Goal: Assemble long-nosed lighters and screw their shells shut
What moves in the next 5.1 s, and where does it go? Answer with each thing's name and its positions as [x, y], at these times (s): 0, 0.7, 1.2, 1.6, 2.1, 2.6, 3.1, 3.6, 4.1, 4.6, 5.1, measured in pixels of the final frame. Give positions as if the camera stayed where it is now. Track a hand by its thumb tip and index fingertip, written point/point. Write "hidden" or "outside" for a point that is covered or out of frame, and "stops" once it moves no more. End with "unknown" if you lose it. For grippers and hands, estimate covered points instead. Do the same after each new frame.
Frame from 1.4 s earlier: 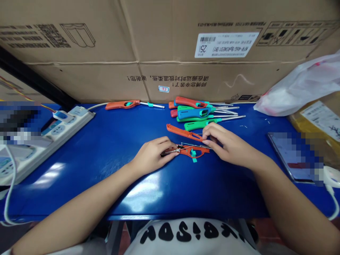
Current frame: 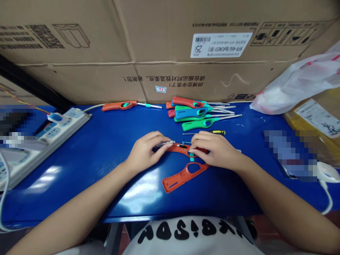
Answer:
orange lighter shell half: [184, 177] [184, 177] [184, 177] [184, 177] [186, 178] [185, 169] [187, 168] [185, 162] [183, 160] stops
metal lighter nozzle with wired igniter: [206, 150] [209, 143] [209, 156] [200, 160] [200, 160] [206, 153] [217, 154] [221, 157] [218, 159] [217, 159] [211, 159]
clear lighter gas tank: [166, 144] [173, 137] [170, 139] stops
teal plastic trigger: [192, 157] [192, 157] [192, 157] [190, 146] [204, 147] [206, 146] stops
left hand: [171, 145]/[173, 143] [176, 154]/[177, 146] [175, 155]/[175, 144] [178, 162]/[176, 160] [181, 190]/[170, 179] [178, 176]/[171, 168] [181, 175]/[181, 158] [176, 167]/[177, 158] [175, 165]/[177, 159] [175, 164]/[177, 158] [185, 165]/[186, 151]
right hand: [191, 151]/[192, 154] [208, 143]/[207, 145] [205, 157]/[205, 156] [190, 146]/[193, 148] [202, 156]/[198, 151] [198, 153]/[199, 154] [213, 156]/[212, 155] [217, 159]/[213, 157] [212, 159]/[209, 158] [211, 159]/[207, 160] [210, 160]/[202, 157]

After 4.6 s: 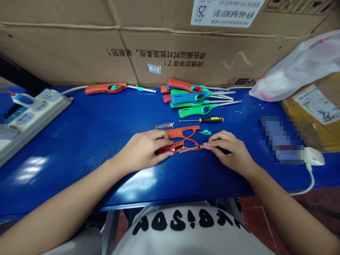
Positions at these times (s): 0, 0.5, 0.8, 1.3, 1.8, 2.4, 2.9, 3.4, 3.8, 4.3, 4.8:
metal lighter nozzle with wired igniter: [214, 147] [209, 146] [193, 148] [190, 147] [190, 149] [188, 151] [197, 151] [211, 149] [212, 146] [218, 150] [215, 149]
left hand: [171, 152]/[173, 146] [181, 153]/[183, 138] [185, 154]/[187, 143] [184, 151]/[186, 146] [184, 153]/[186, 150] [183, 153]/[185, 151] [187, 157]/[190, 146] [179, 156]/[183, 141] [179, 151]/[183, 143] stops
right hand: [208, 146]/[204, 148] [207, 147]/[199, 144] [199, 150]/[189, 146] [195, 151]/[192, 147] [194, 152]/[192, 151] [192, 152]/[191, 152] [190, 155]/[191, 152] [204, 151]/[206, 150] [204, 150]/[206, 149] [206, 152]/[212, 151] [205, 151]/[210, 151]

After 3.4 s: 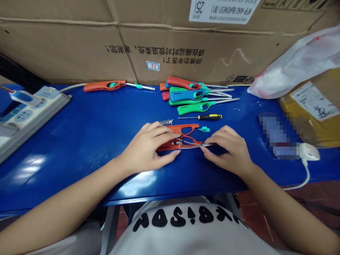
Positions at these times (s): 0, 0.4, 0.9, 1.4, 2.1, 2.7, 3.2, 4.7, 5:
metal lighter nozzle with wired igniter: [210, 145] [210, 142] [216, 145] [213, 145] [208, 142] [208, 141] [209, 141] [230, 141] [230, 141]
teal plastic trigger: [205, 129] [205, 129] [205, 129] [205, 129] [205, 129] [205, 129] [205, 129] [203, 129] [190, 138]
left hand: [178, 152]/[182, 137] [178, 148]/[182, 140] [180, 147]/[184, 141] [179, 146]/[184, 141] [175, 144]/[182, 139] [176, 144]/[181, 140] [177, 144]/[183, 140] [173, 142]/[178, 141] [173, 143]/[178, 142]
right hand: [202, 147]/[205, 146] [203, 146]/[205, 145] [205, 148]/[210, 147] [203, 148]/[209, 146] [201, 144]/[199, 142] [207, 144]/[198, 143] [208, 144]/[197, 143] [205, 129]/[203, 127] [189, 134]/[189, 136]

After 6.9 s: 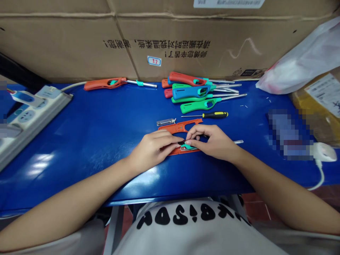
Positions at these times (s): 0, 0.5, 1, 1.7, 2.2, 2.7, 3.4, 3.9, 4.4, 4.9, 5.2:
metal lighter nozzle with wired igniter: [238, 142] [238, 142] [238, 142] [210, 144] [212, 144] [212, 144] [234, 139] [235, 141] [212, 144] [216, 145] [216, 146]
right hand: [186, 142]/[187, 142] [187, 141]/[188, 141] [188, 140]/[189, 141] [204, 145]/[200, 144] [202, 146]/[200, 149] [198, 144]/[196, 143] [200, 144]/[196, 146] [199, 147]/[194, 148] [200, 144]/[196, 144] [214, 149]/[206, 148] [214, 149]/[204, 147]

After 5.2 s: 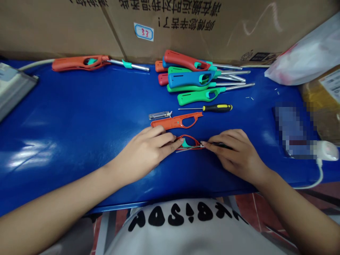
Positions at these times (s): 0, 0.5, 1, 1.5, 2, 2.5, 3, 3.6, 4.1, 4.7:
orange lighter shell half: [179, 147] [177, 147] [173, 146] [173, 144] [174, 145] [171, 143] [171, 143] [171, 143] [171, 143] [172, 139]
metal lighter nozzle with wired igniter: [217, 145] [214, 147] [212, 146] [213, 144] [211, 143] [212, 140] [212, 140] [212, 140] [212, 140] [229, 137]
clear lighter gas tank: [160, 115] [160, 115] [160, 115] [160, 115] [160, 115] [160, 115] [158, 115] [158, 115] [160, 122] [165, 145]
left hand: [173, 148]/[184, 142] [173, 148]/[181, 141] [172, 149]/[174, 143] [169, 150]/[177, 141] [172, 150]/[183, 134] [169, 145]/[177, 128] [158, 119]/[161, 112] [157, 118]/[161, 112] [160, 123]/[167, 118] [168, 152]/[174, 141]
right hand: [214, 147]/[204, 146] [199, 155]/[189, 147] [200, 155]/[189, 145] [199, 156]/[187, 144] [196, 155]/[184, 144] [197, 151]/[183, 142] [197, 146]/[185, 136] [189, 148]/[180, 140] [185, 149]/[182, 147] [187, 144]/[183, 146]

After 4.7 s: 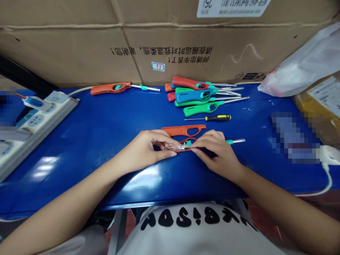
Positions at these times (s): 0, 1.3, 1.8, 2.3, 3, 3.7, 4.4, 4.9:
metal lighter nozzle with wired igniter: [229, 142] [231, 141] [232, 142] [232, 142] [233, 142] [234, 142] [233, 141] [222, 142]
clear lighter gas tank: [175, 148] [179, 150] [180, 150] [181, 150] [182, 149] [182, 149] [182, 148] [181, 145]
left hand: [178, 154]/[182, 145] [178, 150]/[186, 150] [180, 150]/[182, 156] [180, 151]/[186, 153] [181, 149]/[187, 147] [183, 150]/[187, 151] [182, 149]/[186, 150] [179, 146]/[185, 144]
right hand: [193, 148]/[190, 150] [193, 149]/[191, 150] [193, 149]/[191, 152] [193, 150]/[191, 152] [193, 148]/[191, 149] [193, 148]/[192, 151] [194, 147]/[192, 151] [213, 141]/[204, 133]

